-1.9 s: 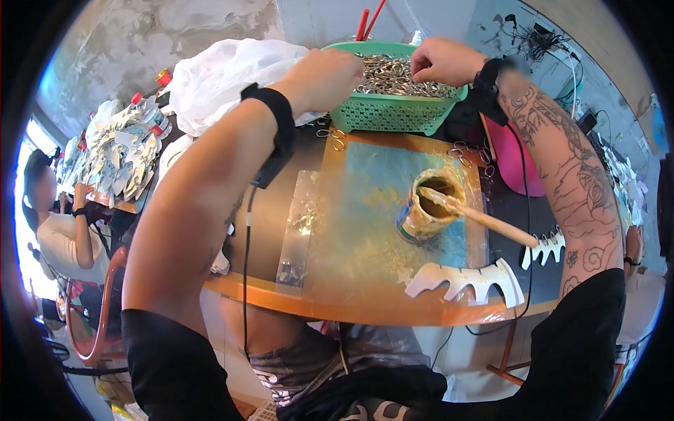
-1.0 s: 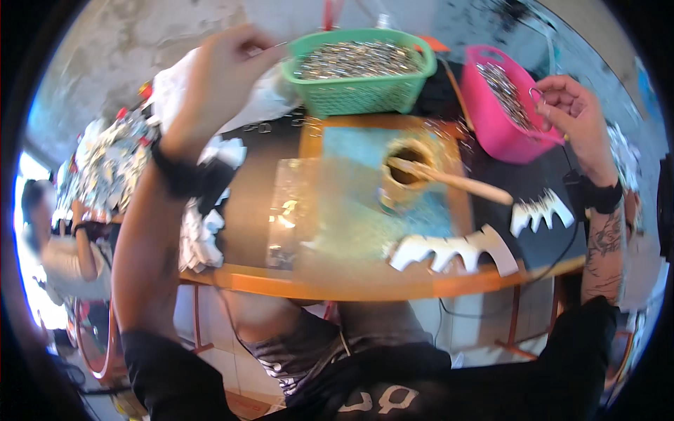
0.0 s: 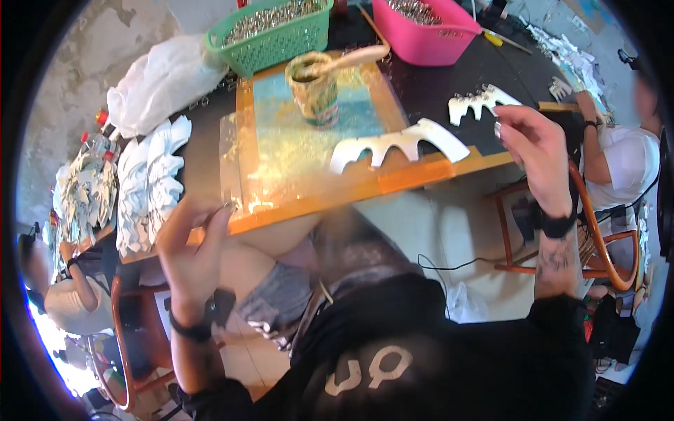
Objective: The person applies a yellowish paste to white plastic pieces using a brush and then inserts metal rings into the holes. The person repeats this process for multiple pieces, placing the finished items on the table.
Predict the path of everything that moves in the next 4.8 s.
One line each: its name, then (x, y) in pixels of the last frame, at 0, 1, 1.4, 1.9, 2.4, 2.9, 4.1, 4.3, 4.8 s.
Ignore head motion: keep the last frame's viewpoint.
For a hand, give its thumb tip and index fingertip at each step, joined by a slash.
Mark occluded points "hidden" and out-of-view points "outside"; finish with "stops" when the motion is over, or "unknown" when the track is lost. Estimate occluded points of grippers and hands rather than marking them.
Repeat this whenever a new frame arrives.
oval metal ring: (498, 128) (384, 143) (378, 142) stops
oval metal ring: (231, 206) hidden hidden hidden (357, 193) (363, 136) (354, 144) stops
left hand: (217, 224)/(214, 222) (388, 232)/(376, 234) (389, 220)/(380, 220) (387, 225)/(382, 217) (365, 215)/(361, 210) (382, 221)/(373, 191) (382, 224)/(375, 195) (381, 226)/(376, 195) (374, 225)/(373, 195)
right hand: (501, 137)/(494, 124) (419, 136)/(404, 126) (421, 163)/(392, 147) (417, 167)/(391, 147) (377, 209)/(366, 190) (379, 138)/(379, 132) (391, 173)/(370, 153) (396, 168)/(376, 145) (469, 19)/(470, 18)

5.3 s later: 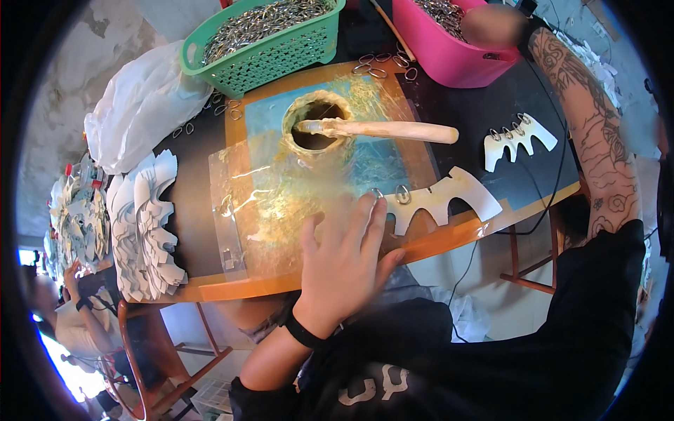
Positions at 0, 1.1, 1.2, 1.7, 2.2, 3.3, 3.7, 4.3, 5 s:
oval metal ring: hidden (452, 75) (441, 124) (429, 187) stops
oval metal ring: hidden hidden hidden hidden hidden hidden hidden (472, 78) (457, 148)
left hand: (394, 252)/(378, 204) (447, 281)/(439, 236) (454, 280)/(446, 235) (456, 271)/(447, 224) (452, 270)/(446, 225) (447, 264)/(443, 224) (449, 265)/(446, 224) (445, 263)/(443, 223) (444, 262)/(444, 225)
right hand: (483, 44)/(476, 39) (460, 74)/(457, 70) (451, 123)/(448, 116) (433, 180)/(428, 172) (474, 206)/(440, 193) (469, 44)/(470, 41) (481, 17)/(476, 13) (474, 70)/(472, 65) (462, 148)/(470, 146)

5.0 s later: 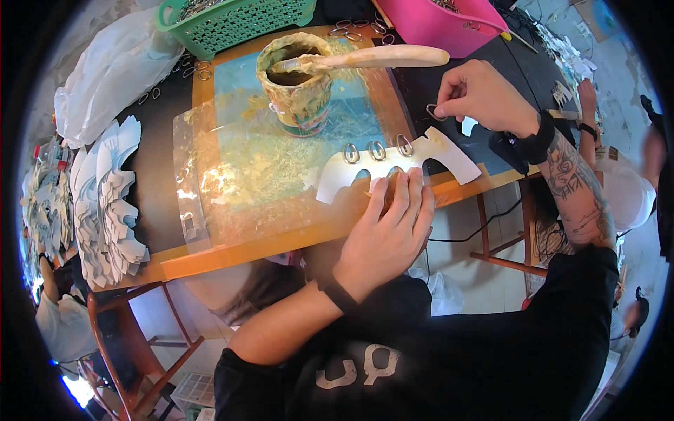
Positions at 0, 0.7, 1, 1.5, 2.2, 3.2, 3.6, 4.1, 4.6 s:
white notched plastic piece: (395, 160) (395, 160) (395, 160) (395, 160) (394, 160) (501, 113) (521, 110) stops
oval metal ring: (377, 151) (377, 151) (377, 151) (377, 151) (378, 150) (488, 104) hidden hidden hidden
oval metal ring: (404, 145) (404, 145) (404, 145) (404, 145) (402, 146) (497, 103) hidden hidden hidden
oval metal ring: (435, 112) (427, 137) (425, 138) (423, 135) (422, 134) (507, 100) hidden hidden hidden
left hand: (422, 228)/(422, 188) (419, 227)/(423, 188) (418, 227)/(422, 190) (416, 229)/(421, 192) (376, 274)/(384, 251) (236, 273)/(237, 269) (150, 236)/(144, 229) (104, 211)/(94, 206) (67, 191)/(67, 194)
right hand: (440, 112)/(449, 110) (449, 134)/(442, 127) (466, 168)/(442, 151) (465, 165)/(435, 143) (458, 145)/(461, 145) (531, 111)/(533, 111) (538, 106)/(538, 109) (497, 159)/(501, 162) (480, 182)/(484, 183)

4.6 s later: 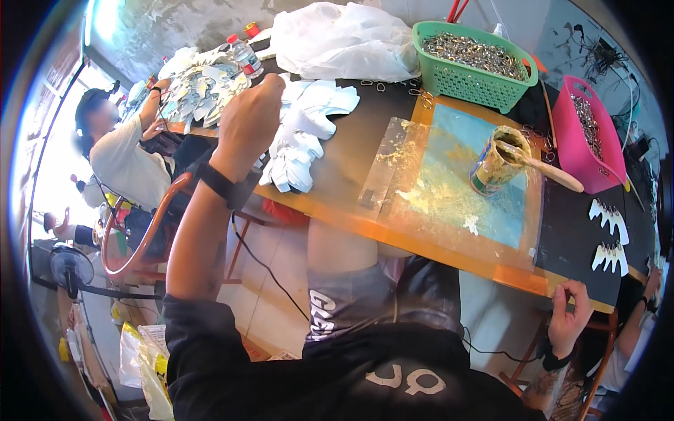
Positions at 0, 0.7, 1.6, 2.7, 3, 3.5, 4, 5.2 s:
white notched plastic piece: hidden (307, 134) (462, 210) stops
wooden-handled paste brush: (539, 165) (539, 165) (586, 119) (551, 140) (573, 151) (554, 111) (533, 128) (539, 124)
paste-encrusted tin can: (498, 161) (498, 161) (498, 161) (486, 169) (458, 163) (443, 139) (456, 134) (421, 117)
left hand: (279, 92)/(274, 94) (272, 151)/(265, 143) (443, 190)/(449, 154) (470, 190)/(484, 143) (448, 188)/(458, 130) (437, 166)/(446, 114) (448, 162)/(457, 113) (409, 148)/(417, 101)
right hand: (560, 289)/(561, 291) (533, 271)/(537, 272) (618, 124)/(608, 105) (552, 149)/(555, 122) (581, 155)/(578, 137) (568, 110)/(560, 97) (531, 132)/(538, 118) (549, 136)/(542, 122)

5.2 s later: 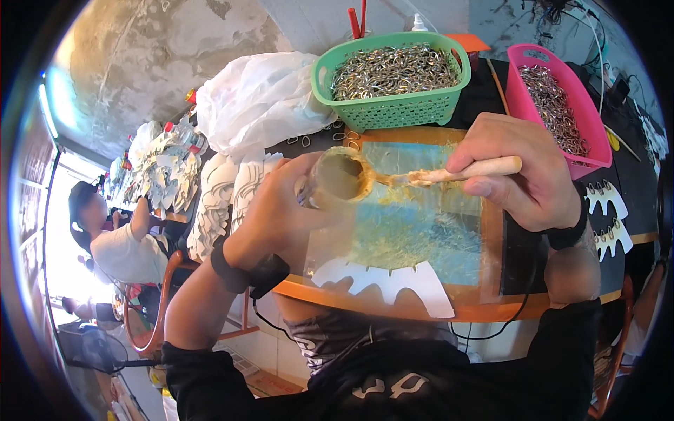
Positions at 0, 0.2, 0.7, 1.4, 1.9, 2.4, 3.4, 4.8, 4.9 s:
wooden-handled paste brush: (453, 174) (492, 164) (415, 207) (411, 199) (419, 199) (435, 199) (448, 131) (568, 59) (564, 49)
paste-encrusted tin can: (335, 180) (324, 182) (348, 199) (357, 211) (355, 209) (348, 193) (371, 180) (387, 201) (395, 187)
left hand: (330, 217)/(328, 161) (318, 218)/(314, 165) (343, 234)/(343, 171) (333, 230)/(349, 179) (339, 226)/(350, 178) (344, 228)/(347, 170) (374, 225)/(373, 160) (382, 233)/(387, 169) (392, 223)/(387, 161)
right hand: (465, 193)/(457, 170) (508, 151)/(502, 139) (426, 237)/(420, 209) (412, 220)/(410, 197) (428, 217)/(420, 191) (462, 232)/(445, 199) (491, 97)/(480, 92) (608, 103)/(596, 73) unknown

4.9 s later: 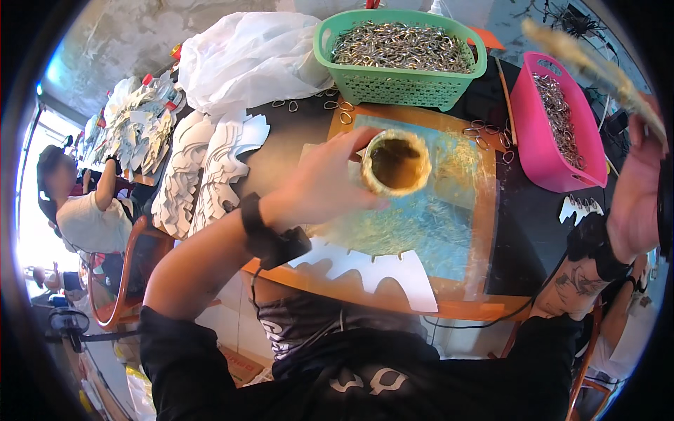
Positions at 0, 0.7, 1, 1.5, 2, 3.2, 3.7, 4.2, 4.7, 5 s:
white notched plastic piece: (366, 264) (366, 264) (366, 264) (366, 264) (366, 261) (333, 268) stops
wooden-handled paste brush: (600, 72) (408, 115) (472, 51) (566, 174) (526, 201) (342, 260) (345, 260) (333, 263) (349, 264) (366, 268)
paste-encrusted tin can: (394, 165) (397, 151) stops
left hand: (383, 204)/(386, 137) (314, 207)/(314, 190) (325, 261)/(312, 236) (326, 274)/(308, 250) (367, 335)/(364, 293) (351, 326)/(350, 285) stops

